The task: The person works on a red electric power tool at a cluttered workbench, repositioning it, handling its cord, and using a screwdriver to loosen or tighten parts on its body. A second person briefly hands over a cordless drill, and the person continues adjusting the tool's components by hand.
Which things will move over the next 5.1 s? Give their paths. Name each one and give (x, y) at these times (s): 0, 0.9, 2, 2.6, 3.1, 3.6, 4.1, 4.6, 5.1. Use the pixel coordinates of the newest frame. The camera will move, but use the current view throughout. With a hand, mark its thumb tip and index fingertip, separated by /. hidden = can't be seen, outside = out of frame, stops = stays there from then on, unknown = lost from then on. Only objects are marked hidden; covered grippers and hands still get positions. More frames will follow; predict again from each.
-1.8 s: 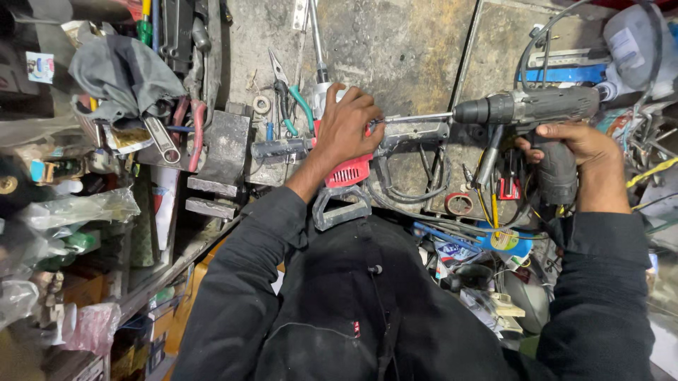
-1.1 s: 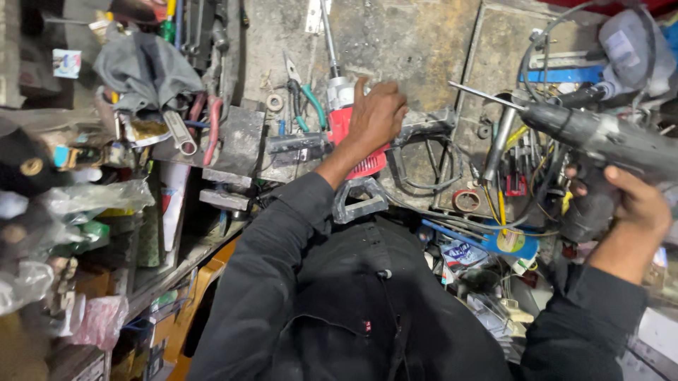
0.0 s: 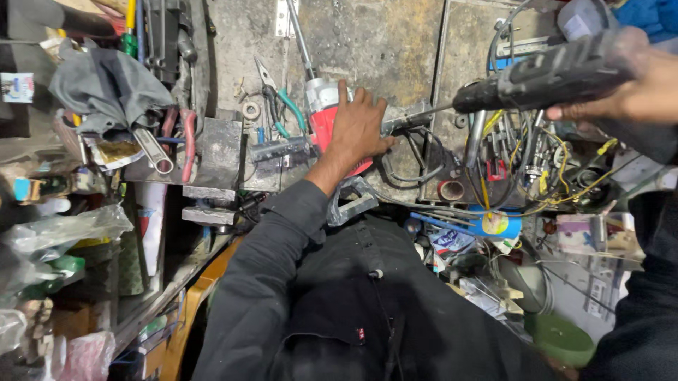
black cordless drill: (551, 76) (543, 62) (534, 72) (569, 76) (554, 89) (563, 84) (551, 75) (566, 83) (564, 63)
right hand: (566, 124)/(558, 100) (559, 105)/(551, 91) (554, 119)/(534, 88) (574, 122)/(557, 91) (560, 133)/(549, 106) (570, 134)/(556, 106) (562, 120)/(553, 83) (578, 130)/(564, 103) (565, 112)/(560, 85)

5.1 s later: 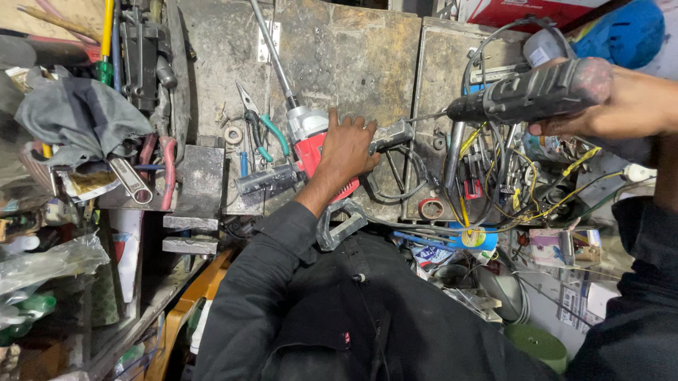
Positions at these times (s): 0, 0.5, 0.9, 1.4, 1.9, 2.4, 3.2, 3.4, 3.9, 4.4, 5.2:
red electric mixer power tool: (324, 163) (325, 163) (326, 166) (326, 166) (326, 162) (329, 162) (324, 166) (323, 165) (319, 161) (318, 163) (309, 166)
black cordless drill: (532, 93) (532, 85) (518, 83) (523, 72) (531, 87) (416, 79) (397, 86) stops
left hand: (376, 158)/(370, 125) (378, 159)/(371, 124) (378, 160)/(371, 124) (379, 160)/(373, 123) (379, 157)/(371, 125) (382, 157)/(373, 126) (377, 160)/(375, 123) (376, 162)/(370, 115) (370, 169)/(346, 126) (369, 170)/(350, 130) (361, 172)/(350, 122)
right hand: (534, 136)/(528, 111) (542, 131)/(529, 106) (532, 127)/(520, 106) (539, 115)/(532, 94) (547, 127)/(535, 100) (440, 100)/(422, 44) (423, 89)/(401, 59) (421, 136)/(409, 105) (403, 149)/(401, 119) (407, 149)/(405, 118) (401, 153)/(407, 118)

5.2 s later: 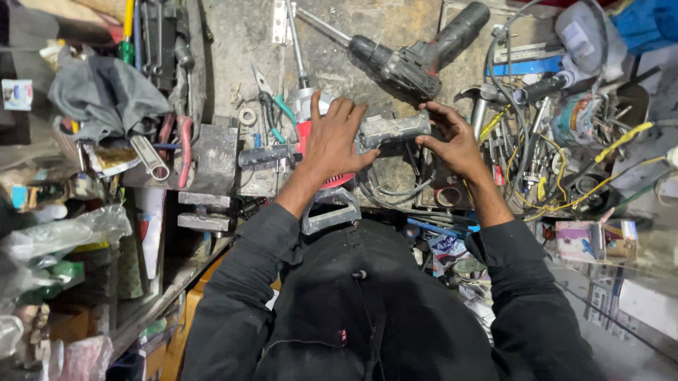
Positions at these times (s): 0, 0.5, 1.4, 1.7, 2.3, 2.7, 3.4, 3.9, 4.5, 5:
small yellow tester screwdriver: (490, 126) (490, 126) (471, 139) (465, 142) (440, 154) (442, 141) (444, 130) (441, 131) (441, 136) (446, 139)
left hand: (375, 158)/(365, 107) (419, 144)/(413, 115) (423, 139)/(416, 116) (421, 140)/(414, 116) (411, 139)/(409, 113) (412, 138)/(408, 114) (414, 141)/(412, 113) (411, 144)/(407, 117) (406, 151)/(402, 120) (404, 151)/(399, 119)
right hand: (418, 139)/(425, 103) (425, 116)/(419, 103) (500, 107)/(519, 108) (464, 147)/(459, 137) (431, 157)/(431, 137) (440, 141)/(437, 131) (436, 129)/(436, 127) (431, 133)/(432, 131) (422, 140)/(421, 139) (423, 142)/(422, 141)

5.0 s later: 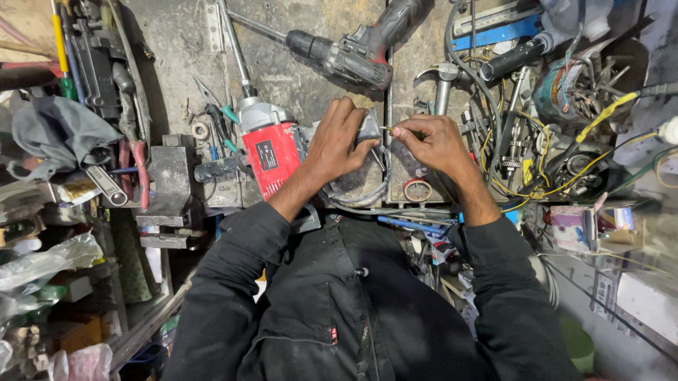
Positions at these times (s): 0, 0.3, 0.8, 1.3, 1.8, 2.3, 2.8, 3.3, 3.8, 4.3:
red electric mixer power tool: (274, 157) (276, 157) (277, 157) (279, 155) (284, 150) (292, 146) (275, 161) stops
small yellow tester screwdriver: (408, 131) (410, 131) (403, 130) (400, 133) (386, 212) (465, 126) (463, 131) stops
long yellow screwdriver with green handle: (64, 59) (64, 59) (64, 59) (64, 59) (64, 59) (64, 59) (64, 59) (64, 59) (98, 37) (356, 131)
left hand: (375, 144)/(364, 112) (376, 144)/(366, 111) (378, 143)/(370, 114) (382, 140)/(371, 113) (386, 136)/(377, 109) (397, 131)/(386, 99) (290, 100)/(268, 75) (142, 74)/(126, 62) (111, 50)/(84, 31) (374, 151)/(371, 133)
right hand: (396, 132)/(397, 129) (396, 130)/(398, 129) (399, 132)/(397, 137) (404, 129)/(404, 130) (429, 184)/(404, 191) (477, 125)/(493, 106) (462, 134)/(465, 121) (478, 152)/(483, 142) (471, 154)/(472, 149) (356, 174)/(363, 142)

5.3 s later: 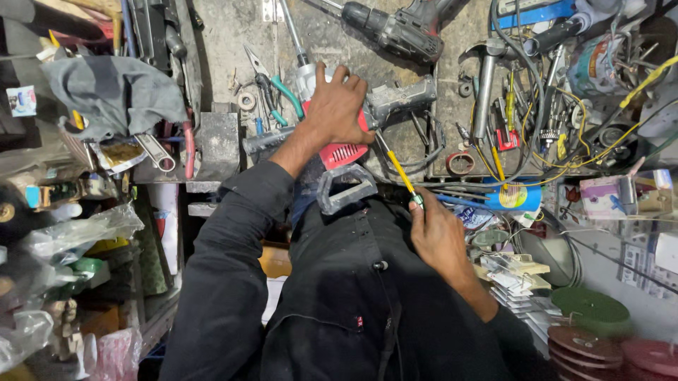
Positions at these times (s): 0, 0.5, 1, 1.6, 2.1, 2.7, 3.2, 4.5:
long yellow screwdriver with green handle: (403, 175) (398, 171) (397, 168) (401, 167) (422, 159) (426, 159) (408, 152) (419, 169)
right hand: (416, 203)/(419, 187) (404, 195)/(404, 184) (401, 191)/(402, 178) (409, 192)/(401, 182) (429, 180)/(432, 165) (437, 181)/(439, 167) (416, 169)/(408, 164) (434, 189)/(430, 179)

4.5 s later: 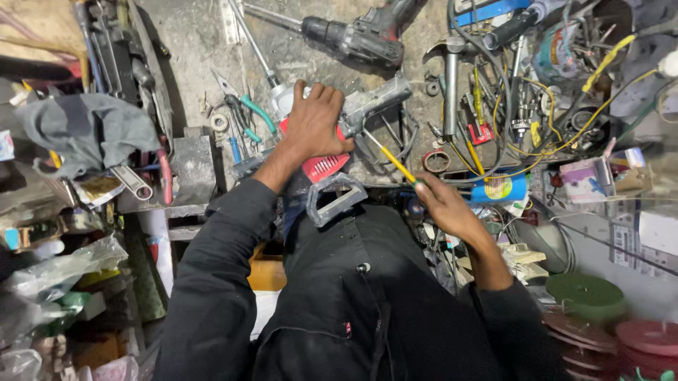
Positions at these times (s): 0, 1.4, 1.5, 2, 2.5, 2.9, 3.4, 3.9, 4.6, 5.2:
red electric mixer power tool: (315, 143) (316, 134) (315, 136) (313, 138) (312, 140) (320, 152) (323, 152) (325, 152) (328, 151) (332, 151)
long yellow screwdriver with green handle: (402, 169) hidden hidden hidden hidden hidden (399, 127) stops
left hand: (350, 144)/(336, 103) (403, 110)/(403, 74) (401, 113)/(400, 76) (400, 113)/(397, 79) (401, 116)/(402, 75) (358, 130)/(338, 78) (361, 154)/(336, 107) (363, 155)/(340, 111) (367, 155)/(342, 114) (368, 148)/(341, 109)
right hand: (419, 187)/(415, 178) (413, 60)/(399, 60) (419, 57)/(399, 61) (422, 57)/(393, 61) (420, 61)/(395, 64) (429, 71)/(409, 83) (439, 74)/(410, 82) (419, 69)/(411, 93) (420, 62)/(412, 84) (412, 33)/(408, 66)

